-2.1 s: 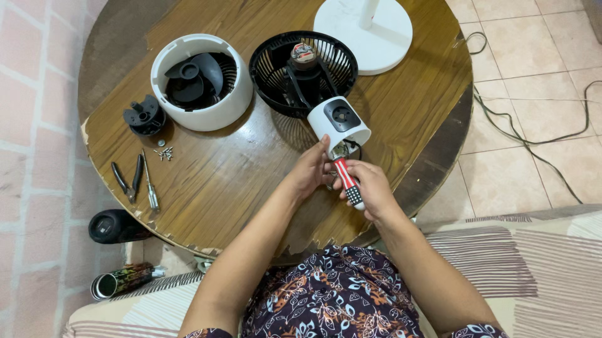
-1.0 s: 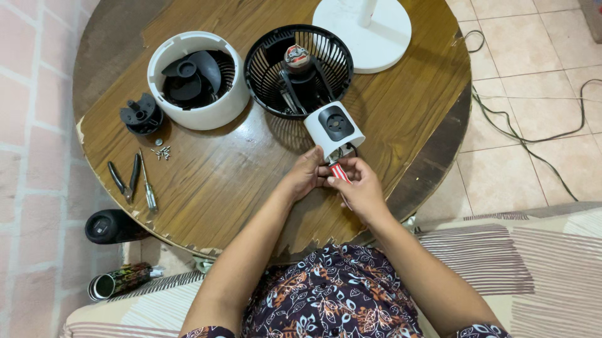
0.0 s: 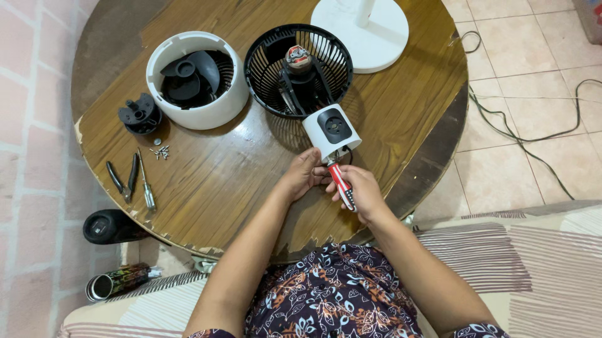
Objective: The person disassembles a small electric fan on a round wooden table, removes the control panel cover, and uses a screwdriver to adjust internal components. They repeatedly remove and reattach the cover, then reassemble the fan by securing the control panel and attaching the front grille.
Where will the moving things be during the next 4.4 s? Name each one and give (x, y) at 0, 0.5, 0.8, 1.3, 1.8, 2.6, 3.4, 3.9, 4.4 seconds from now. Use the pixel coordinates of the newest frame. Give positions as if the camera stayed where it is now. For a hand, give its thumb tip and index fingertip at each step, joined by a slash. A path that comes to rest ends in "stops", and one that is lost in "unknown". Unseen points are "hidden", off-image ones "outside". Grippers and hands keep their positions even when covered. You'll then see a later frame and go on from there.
fan head with black grille and white control housing: (308, 93) (307, 92) (307, 94) (308, 93) (307, 92) (309, 95) (299, 90) (293, 82) (289, 73)
screwdriver with stars-and-stripes handle: (338, 177) (337, 176) (336, 175) (339, 175) (339, 172) (340, 176) (345, 181) (338, 176) (311, 156)
left hand: (314, 151)/(328, 152) (314, 150)/(327, 154) (314, 151)/(327, 153) (314, 150)/(327, 153) (315, 151)/(327, 153) (317, 152)/(329, 154) (291, 146)/(323, 149) (276, 132)/(312, 140) (265, 112)/(303, 120)
right hand: (344, 172)/(330, 173) (340, 170)/(335, 167) (336, 178)/(333, 166) (347, 172)/(333, 171) (333, 176)/(336, 168) (346, 171)/(336, 171) (342, 192)/(345, 179) (337, 187)/(337, 172) (315, 160)/(309, 142)

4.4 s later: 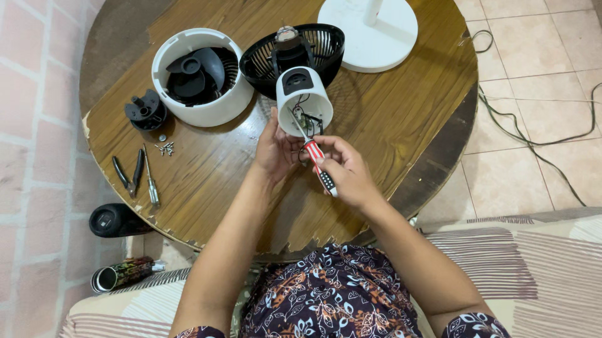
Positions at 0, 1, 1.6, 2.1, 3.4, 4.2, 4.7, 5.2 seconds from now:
fan head with black grille and white control housing: (295, 70) (298, 74) (299, 76) (297, 75) (297, 77) (289, 86) (297, 104) (299, 112)
screwdriver with stars-and-stripes handle: (315, 154) (307, 150) (308, 151) (308, 151) (316, 151) (335, 172) (324, 175) (323, 175)
left hand: (271, 109)/(309, 118) (270, 112)/(309, 121) (273, 114)/(311, 124) (270, 114)/(309, 120) (272, 116)/(309, 121) (254, 128)/(293, 139) (254, 147)/(273, 161) (253, 155)/(262, 167)
right hand: (319, 158)/(314, 140) (311, 154)/(305, 136) (313, 154)/(306, 136) (314, 156)/(307, 138) (315, 159)/(318, 142) (347, 181)/(334, 165) (337, 179)/(319, 167) (336, 177)/(319, 169)

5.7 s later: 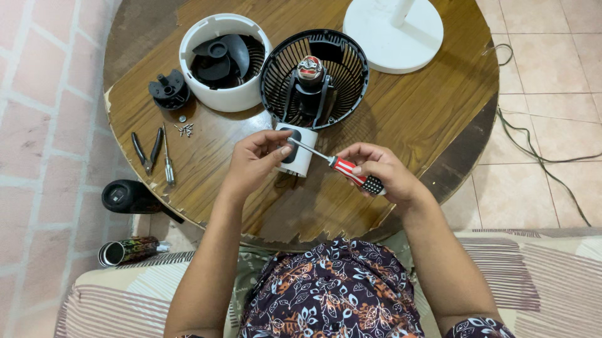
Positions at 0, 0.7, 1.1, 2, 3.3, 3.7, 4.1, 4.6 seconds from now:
screwdriver with stars-and-stripes handle: (343, 166) (398, 136) (400, 138) (391, 140) stops
small metal screw: (289, 139) (329, 130) (341, 136) (289, 138) hidden hidden hidden hidden
left hand: (287, 150)/(290, 135) (324, 134)/(333, 122) (338, 140)/(347, 130) (278, 139)/(284, 130) (171, 130)/(165, 118) (186, 130)/(179, 123) (262, 160)/(241, 133) (291, 144)/(282, 135)
right hand: (357, 171)/(339, 158) (401, 139)/(404, 127) (398, 144)/(405, 133) (297, 142)/(297, 130) (210, 139)/(208, 132) (201, 129)/(199, 124) (267, 143)/(264, 138) (355, 149)/(358, 144)

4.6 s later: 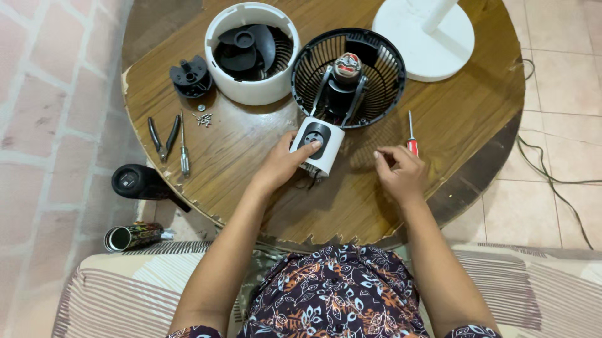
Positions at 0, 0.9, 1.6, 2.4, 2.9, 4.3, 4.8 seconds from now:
fan head with black grille and white control housing: (339, 98) (344, 81) (356, 75) (353, 74) (356, 76) stops
screwdriver with stars-and-stripes handle: (412, 146) (402, 148) (359, 159) (356, 149) (359, 151) (367, 164) (366, 168)
left hand: (315, 144)/(304, 135) (320, 119)/(333, 122) (339, 106)/(340, 106) (337, 103)/(349, 106) (344, 108)/(353, 108) (369, 131)/(372, 140) (366, 131)/(368, 141)
right hand: (378, 154)/(381, 150) (396, 166)/(404, 154) (363, 186)/(368, 149) (359, 164)/(362, 133) (363, 168)/(364, 140) (366, 175)/(375, 151) (379, 168)/(366, 159)

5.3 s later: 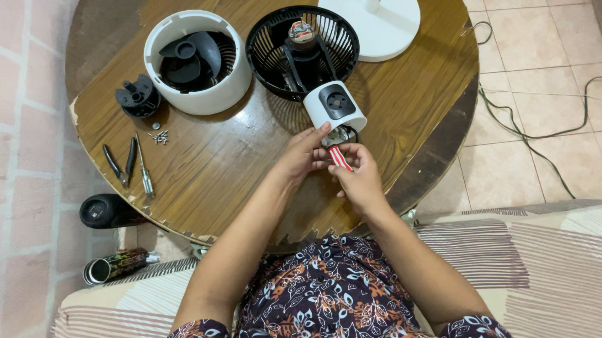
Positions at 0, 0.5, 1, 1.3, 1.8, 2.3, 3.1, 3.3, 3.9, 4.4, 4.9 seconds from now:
left hand: (326, 125)/(333, 134) (319, 121)/(331, 128) (321, 120)/(333, 130) (318, 121)/(331, 130) (318, 120)/(333, 129) (319, 119)/(334, 129) (323, 121)/(333, 129) (321, 121)/(332, 130) (314, 115)/(337, 118) (321, 121)/(343, 133) (321, 127)/(331, 134)
right hand: (333, 166)/(340, 149) (343, 159)/(332, 150) (350, 153)/(335, 149) (339, 161)/(336, 145) (347, 155)/(331, 149) (337, 157)/(337, 143) (344, 152)/(329, 154) (343, 152)/(324, 158) (338, 151)/(329, 148) (342, 151)/(332, 153) (338, 164)/(338, 147)

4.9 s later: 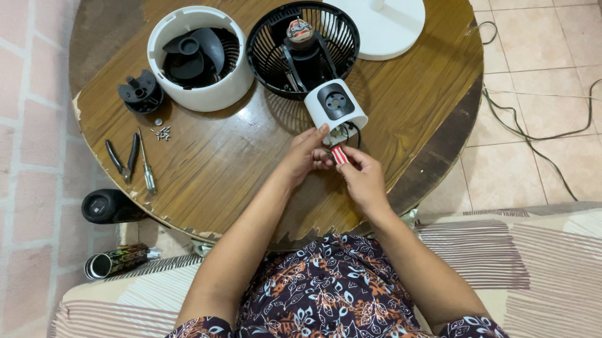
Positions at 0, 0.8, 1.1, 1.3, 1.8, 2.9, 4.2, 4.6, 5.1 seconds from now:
left hand: (323, 126)/(333, 134) (325, 130)/(331, 135) (324, 134)/(329, 136) (321, 135)/(332, 140) (323, 138)/(332, 141) (319, 140)/(329, 140) stops
right hand: (340, 163)/(339, 146) (344, 159)/(340, 147) (347, 163)/(335, 156) (341, 164)/(338, 150) (349, 161)/(335, 162) (340, 169)/(344, 153) (337, 169)/(340, 152) (342, 164)/(333, 161) (345, 157)/(333, 159)

